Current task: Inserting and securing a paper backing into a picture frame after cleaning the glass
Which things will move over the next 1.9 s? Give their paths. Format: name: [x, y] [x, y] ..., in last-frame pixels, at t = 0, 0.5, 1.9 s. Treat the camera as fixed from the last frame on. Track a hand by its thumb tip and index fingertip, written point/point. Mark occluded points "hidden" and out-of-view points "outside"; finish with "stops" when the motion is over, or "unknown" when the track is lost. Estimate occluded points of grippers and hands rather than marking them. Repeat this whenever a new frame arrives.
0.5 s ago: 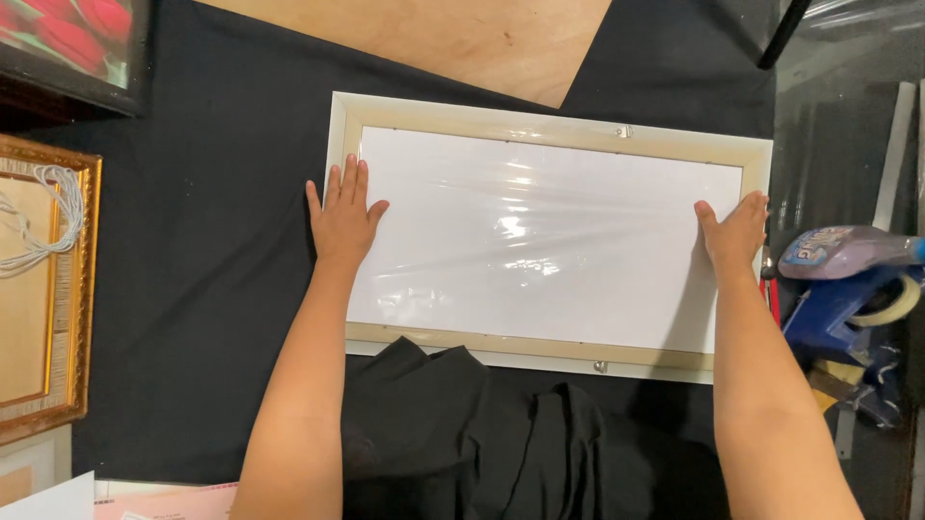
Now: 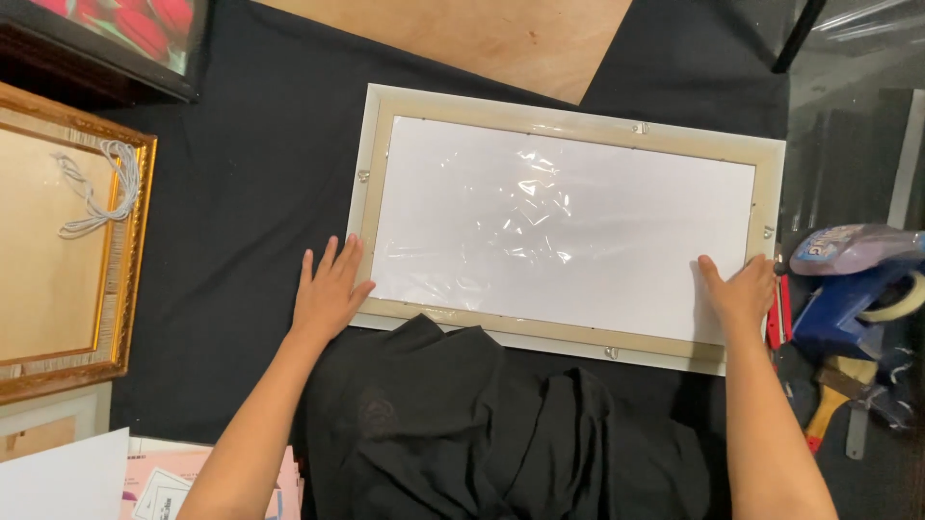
left hand: [374, 281]/[358, 238] [390, 292]/[375, 243] [580, 360]/[573, 309]
right hand: [703, 257]/[768, 254] [702, 262]/[760, 253] [680, 318]/[714, 313]

